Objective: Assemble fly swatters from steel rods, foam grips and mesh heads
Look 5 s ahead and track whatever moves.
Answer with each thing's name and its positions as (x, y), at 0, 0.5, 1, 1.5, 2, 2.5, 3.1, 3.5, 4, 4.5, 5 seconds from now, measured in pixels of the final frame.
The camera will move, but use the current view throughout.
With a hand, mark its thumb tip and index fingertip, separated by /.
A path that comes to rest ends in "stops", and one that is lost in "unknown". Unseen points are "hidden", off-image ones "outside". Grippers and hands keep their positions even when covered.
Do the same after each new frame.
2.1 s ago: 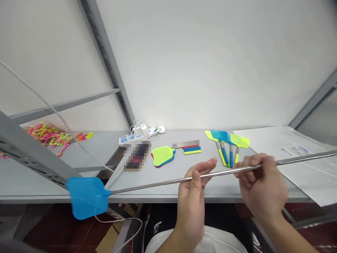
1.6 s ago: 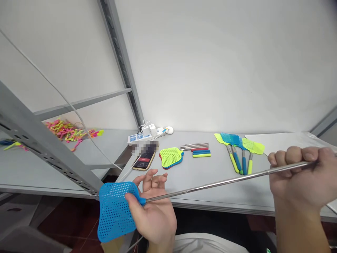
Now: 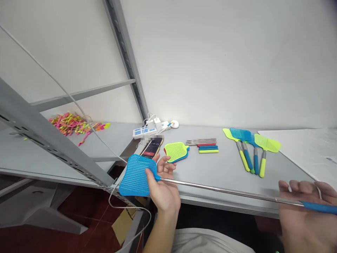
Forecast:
blue fly swatter: (232, 193) (223, 187) (215, 152) (256, 147) (250, 140) (246, 128) stops
telescopic steel rod: (201, 139) (201, 139) (201, 139) (201, 139) (201, 139) (201, 139) (199, 138) (215, 106) (236, 129) (235, 135) (237, 137)
left hand: (148, 168)/(159, 157) (196, 164)/(206, 156) (204, 135)/(215, 137) (227, 146)/(226, 148) (203, 158)/(206, 155) (201, 158)/(202, 150) (203, 155)/(204, 154) (219, 106)/(224, 104) (211, 148)/(213, 156) (212, 152)/(211, 156) (212, 156)/(208, 159)

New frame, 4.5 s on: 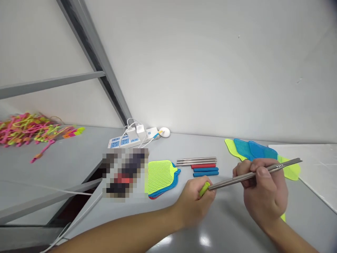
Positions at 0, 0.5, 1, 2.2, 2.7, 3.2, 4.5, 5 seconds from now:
lime green foam grip: (204, 189) (204, 193) (201, 192) (203, 196) hidden hidden hidden hidden
telescopic steel rod: (253, 175) (256, 182) (250, 179) (219, 173) (215, 174) (216, 175) (227, 166) (201, 174)
left hand: (212, 189)/(210, 198) (212, 196)/(207, 204) (209, 193)/(199, 201) (217, 197)/(221, 193) unknown
right hand: (257, 166)/(254, 171) (259, 176)/(256, 180) (250, 176)/(249, 179) (204, 171)/(203, 198) (199, 170)/(211, 191) (199, 172)/(208, 192) (221, 169)/(216, 171) (199, 176)/(197, 174)

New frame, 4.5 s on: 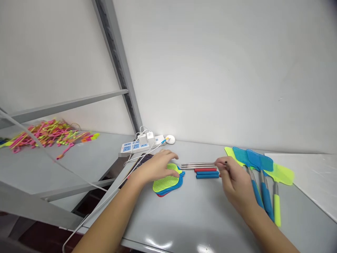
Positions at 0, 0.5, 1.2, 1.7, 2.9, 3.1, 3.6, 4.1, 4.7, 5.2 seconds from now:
lime green foam grip: hidden hidden (239, 180) (241, 176) (239, 184) (239, 181) (220, 166) hidden hidden (211, 174)
telescopic steel rod: (225, 164) (204, 173) (202, 180) (202, 179) hidden hidden (213, 163) (212, 162) (213, 168) (204, 169)
lime green mesh head: (167, 179) (168, 176) (172, 185) (172, 186) (173, 190) (175, 188) (179, 153) (180, 151) (181, 153) (172, 153)
left hand: (180, 176)/(179, 162) (178, 178)/(174, 165) (185, 170)/(184, 168) (186, 170)/(185, 169) (188, 175)/(188, 174) (190, 170)/(189, 169) (163, 136)/(175, 139) (181, 150)/(183, 147) (176, 145)/(180, 144) (194, 161)/(202, 162)
right hand: (220, 166)/(216, 168) (202, 174)/(200, 173) (198, 181)/(195, 177) (201, 181)/(197, 175) (196, 187)/(198, 187) (197, 183)/(199, 183) (216, 167)/(215, 165) (218, 167)/(218, 165) (215, 171)/(220, 181) (206, 173)/(205, 170)

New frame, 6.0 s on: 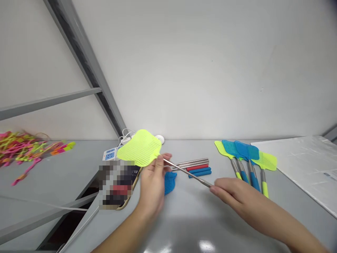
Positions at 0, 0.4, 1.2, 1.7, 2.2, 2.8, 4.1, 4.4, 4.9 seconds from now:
lime green foam grip: (263, 201) (327, 231) hidden hidden hidden hidden hidden hidden hidden
telescopic steel rod: (195, 177) (227, 206) (236, 217) (277, 223) outside (280, 247) hidden hidden hidden
lime green mesh head: (141, 148) (139, 186) (51, 212) (79, 213) outside (35, 238) outside (162, 245) outside
left hand: (165, 159)/(171, 160) (185, 192)/(196, 194) (145, 195)/(156, 199) (142, 197)/(154, 202) (160, 220)/(175, 218) (151, 201)/(162, 205) outside outside/(156, 222) outside
right hand: (212, 188)/(227, 203) (257, 216)/(246, 208) outside/(333, 233) outside outside/(304, 249) outside unknown

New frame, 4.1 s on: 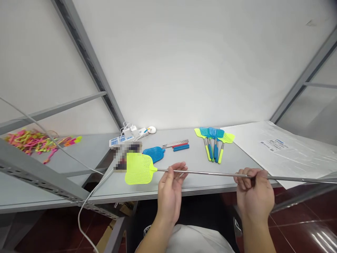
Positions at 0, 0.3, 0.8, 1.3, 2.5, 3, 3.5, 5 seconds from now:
lime green foam grip: hidden hidden (324, 186) (279, 175) (196, 172) (232, 146) (218, 148) (216, 152)
telescopic steel rod: (247, 176) (255, 176) (251, 183) (210, 173) (180, 160) (226, 138) (217, 140) hidden
lime green mesh head: (140, 169) (150, 158) (161, 181) (115, 173) (155, 142) (219, 130) (216, 130) (216, 133)
left hand: (172, 168)/(180, 165) (143, 164)/(148, 156) (177, 178)/(185, 174) (128, 169)/(137, 164) (165, 146)/(173, 148) (185, 160)/(187, 156) (181, 157)/(184, 157) (180, 159)/(179, 151)
right hand: (261, 169)/(248, 177) (273, 169)/(264, 177) (202, 176)/(192, 175) (255, 167)/(242, 169) (197, 178)/(198, 174) (231, 145)/(232, 147) (214, 148)/(216, 150) (171, 142)/(172, 144)

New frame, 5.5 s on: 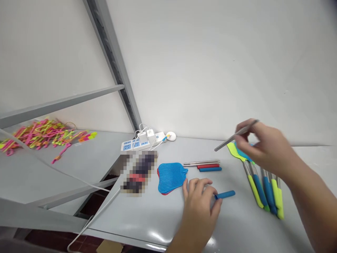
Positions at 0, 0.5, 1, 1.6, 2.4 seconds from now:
telescopic steel rod: (236, 135) (271, 202) (235, 213) (197, 190) (188, 234)
blue foam grip: (225, 195) (204, 207) (195, 201) (196, 202) outside
left hand: (217, 198)/(218, 197) (211, 211)/(211, 205) (204, 204)/(202, 198) (200, 204)/(200, 194) (161, 201)/(181, 229)
right hand: (236, 138)/(236, 137) (263, 195)/(260, 191) (228, 206)/(227, 209) (205, 207)/(199, 196) outside

